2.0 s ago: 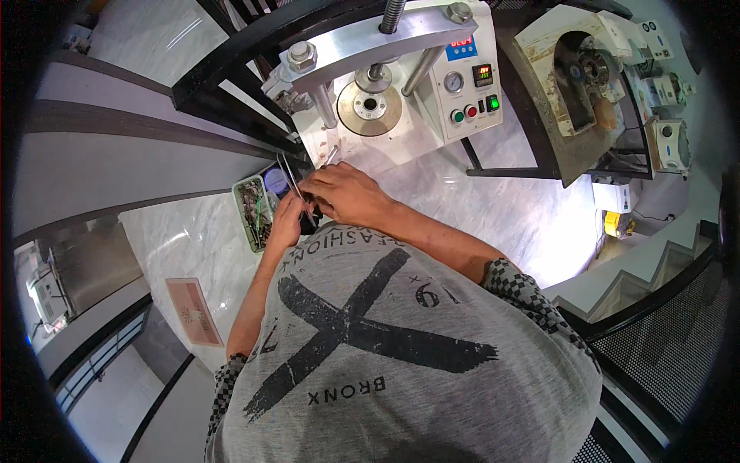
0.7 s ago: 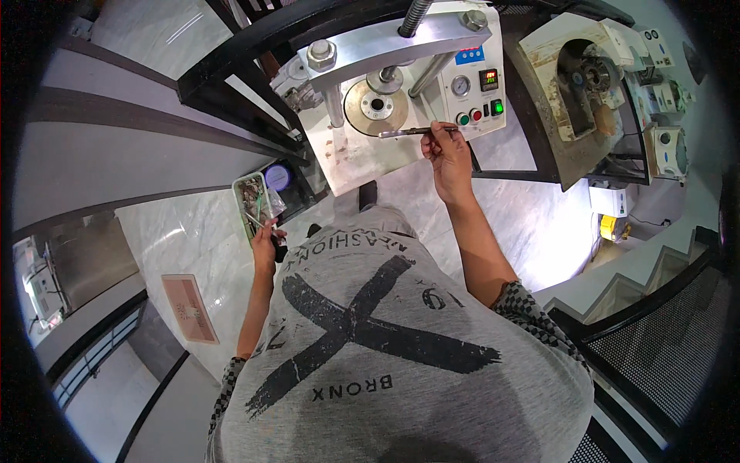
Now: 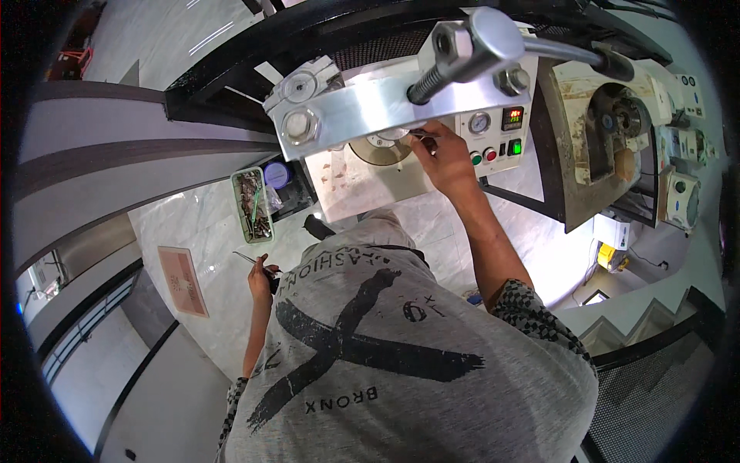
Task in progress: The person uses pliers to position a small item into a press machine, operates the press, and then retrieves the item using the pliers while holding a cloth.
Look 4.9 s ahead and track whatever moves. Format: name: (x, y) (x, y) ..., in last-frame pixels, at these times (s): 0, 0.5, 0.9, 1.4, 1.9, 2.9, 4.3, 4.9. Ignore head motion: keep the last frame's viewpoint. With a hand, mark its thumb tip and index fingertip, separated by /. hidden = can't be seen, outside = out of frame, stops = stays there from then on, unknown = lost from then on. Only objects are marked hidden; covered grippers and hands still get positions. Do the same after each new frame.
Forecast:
left hand: (259, 257)/(269, 256) (263, 264)/(271, 263) (262, 258)/(270, 257) (269, 268)/(274, 265) (271, 271)/(271, 266) (264, 264)/(273, 264) stops
right hand: (413, 140)/(415, 130) (399, 135)/(402, 125) (398, 133)/(401, 121) (397, 135)/(401, 125) (400, 135)/(403, 127) (397, 134)/(398, 120) (400, 135)/(403, 125) (401, 136)/(406, 125)

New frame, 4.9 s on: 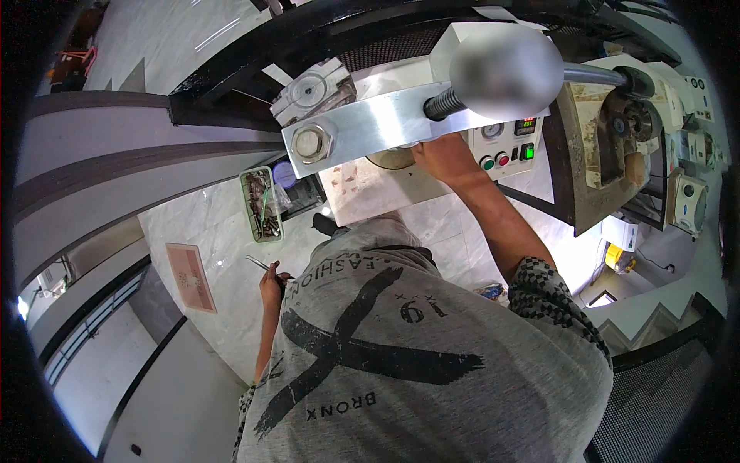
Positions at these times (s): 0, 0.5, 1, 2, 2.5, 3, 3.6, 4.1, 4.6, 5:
metal tweezers: (260, 264) (262, 265) (263, 266) (262, 214) (327, 207) (344, 200) (404, 197) (380, 200) (370, 201) (361, 207)
dark-handled flat knife: hidden hidden hidden (423, 173) (312, 219) (326, 205) (328, 209) (334, 204) (331, 203) (332, 210)
black cloth: (283, 281) (285, 282) (285, 283) (304, 273) (325, 261) (328, 249) (312, 256) (320, 246) hidden hidden
left hand: (273, 264)/(279, 261) (276, 265)/(281, 262) (275, 266)/(283, 265) (272, 238)/(268, 220) (336, 244)/(344, 234) (329, 229)/(326, 239) (322, 223)/(314, 243) (327, 215)/(326, 223) (327, 217)/(326, 219) (329, 222)/(326, 223)
right hand: (410, 140)/(416, 128) (411, 138)/(414, 122) (413, 139)/(416, 129) (457, 193)/(442, 184) (371, 240)/(355, 235) (342, 230)/(329, 216) (406, 195)/(405, 195) (392, 211)/(385, 215) (376, 214)/(368, 223) (368, 216)/(362, 231)

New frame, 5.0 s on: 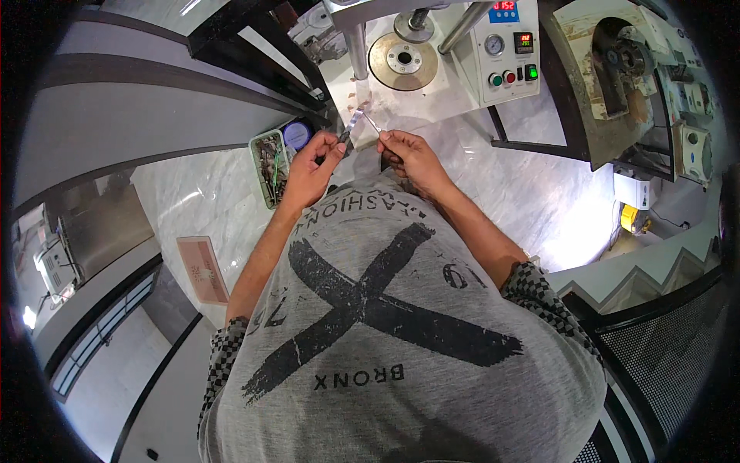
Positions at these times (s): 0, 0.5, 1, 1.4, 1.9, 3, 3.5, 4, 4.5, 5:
metal tweezers: (376, 127) (378, 131) (384, 129) (380, 127) (382, 130) (374, 141) (378, 143) (373, 121) (390, 108) (386, 108)
dark-handled flat knife: (346, 134) (350, 137) (335, 131) (343, 136) (341, 130) (338, 127) (342, 116) (346, 130) stops
left hand: (343, 147)/(339, 149) (347, 149)/(343, 154) (335, 146)/(329, 143) (339, 149)/(333, 134) (332, 148)/(330, 132) (325, 147)/(327, 129) (325, 139)/(330, 120) (339, 140)/(345, 138) (336, 142)/(350, 142) (336, 142)/(344, 139)
right hand: (384, 135)/(378, 153) (384, 136)/(384, 155) (389, 127)/(385, 146) (390, 129)/(390, 147) (388, 127)/(388, 152) (380, 128)/(351, 159) (384, 137)/(363, 166) (386, 135)/(386, 128) (399, 119)/(401, 113) (396, 120)/(397, 113)

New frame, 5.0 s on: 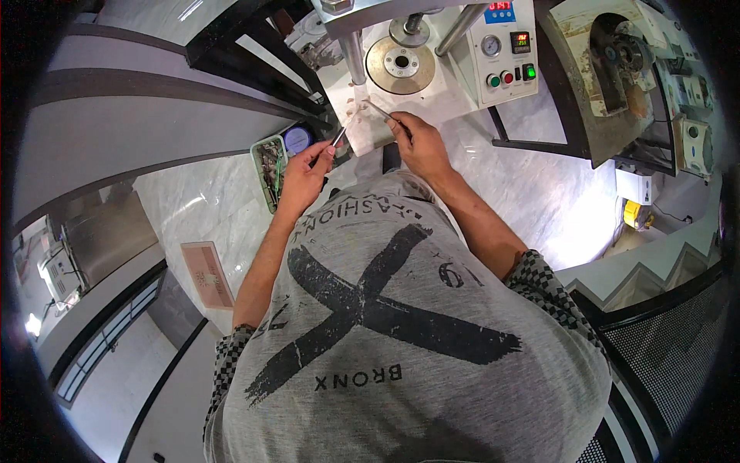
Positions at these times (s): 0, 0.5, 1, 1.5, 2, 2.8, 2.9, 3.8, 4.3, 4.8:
metal tweezers: (383, 113) (381, 122) (400, 108) (383, 117) (390, 106) (385, 116) (386, 115) (388, 112) (387, 116) (385, 118)
dark-handled flat knife: (340, 135) (342, 136) (342, 133) (338, 136) (337, 130) (343, 131) (343, 130) (332, 124) (338, 147) (323, 135)
left hand: (334, 149)/(342, 146) (333, 149)/(345, 149) (334, 152)/(334, 143) (334, 153)/(332, 141) (328, 145)/(336, 142) (329, 145)/(347, 147) (329, 145)/(347, 147) (326, 145)/(332, 138) (335, 157)/(337, 139) (325, 145)/(326, 127)
right hand: (393, 125)/(394, 118) (394, 129)/(393, 118) (413, 122)/(409, 114) (398, 130)/(394, 116) (400, 126)/(398, 110) (395, 129)/(391, 125) (397, 126)/(390, 126) (402, 120)/(395, 130) (399, 122)/(392, 143) (400, 126)/(400, 139)

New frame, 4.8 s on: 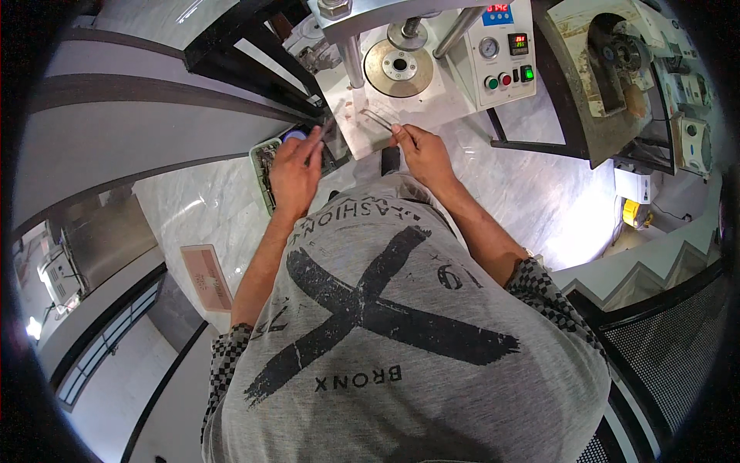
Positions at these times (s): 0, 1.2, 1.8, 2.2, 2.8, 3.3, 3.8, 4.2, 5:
metal tweezers: (382, 122) (381, 120) (376, 150) (376, 145) (374, 144) (369, 133) (388, 111) (311, 130) (316, 141)
dark-handled flat knife: (320, 139) (340, 144) (340, 165) (340, 166) (339, 168) (339, 165) (325, 152) (357, 116) (351, 112)
black cloth: hidden hidden (329, 198) (330, 199) (328, 199) (314, 194) (306, 184) (337, 178) (330, 171)
left hand: (322, 149)/(323, 132) (334, 161)/(334, 152) (328, 169)/(344, 182) (330, 170)/(344, 183) (327, 171)/(341, 183) (331, 181)/(330, 182) (322, 170)/(316, 162) (328, 143)/(344, 159) (316, 137)/(335, 134)
right hand: (397, 129)/(397, 142) (391, 134)/(396, 128) (387, 160)/(389, 153) (390, 153)/(393, 152) (388, 151)/(392, 149) (384, 142)/(388, 142) (402, 124)/(397, 127) (336, 155)/(341, 141) (353, 157)/(340, 139)

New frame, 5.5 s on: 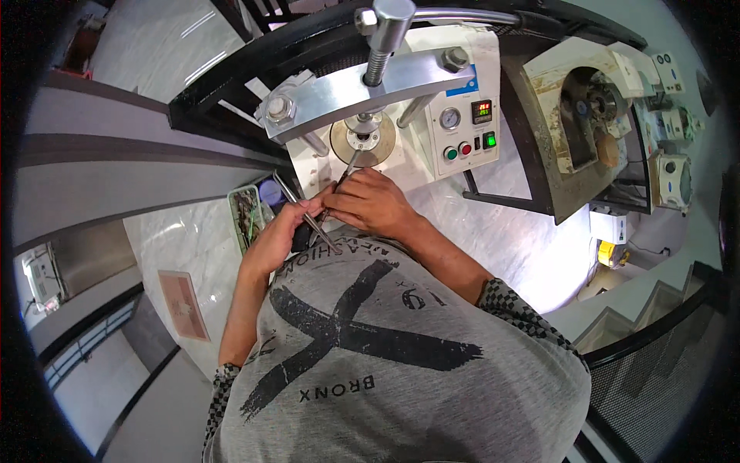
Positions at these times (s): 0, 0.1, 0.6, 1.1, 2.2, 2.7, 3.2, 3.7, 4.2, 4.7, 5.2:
metal tweezers: (303, 212) (307, 212) (227, 247) (245, 298) stops
dark-handled flat knife: (346, 174) (350, 177) (406, 158) (411, 135) (374, 145) hidden hidden hidden hidden hidden hidden
black cloth: (304, 236) (307, 237) (249, 262) (262, 307) (266, 308) (265, 306) (267, 307) (267, 307) (266, 310) stops
left hand: (299, 200)/(321, 197) (303, 202)/(328, 197) (218, 231)/(246, 219) (238, 288)/(258, 288) (250, 289)/(266, 298) (249, 281)/(265, 289) stops
right hand: (338, 217)/(327, 201) (341, 219)/(331, 202) (408, 159)/(413, 152) (425, 130)/(418, 134) (381, 139)/(383, 133) (378, 141)/(380, 132) (380, 142)/(380, 130) (380, 137)/(378, 124) stops

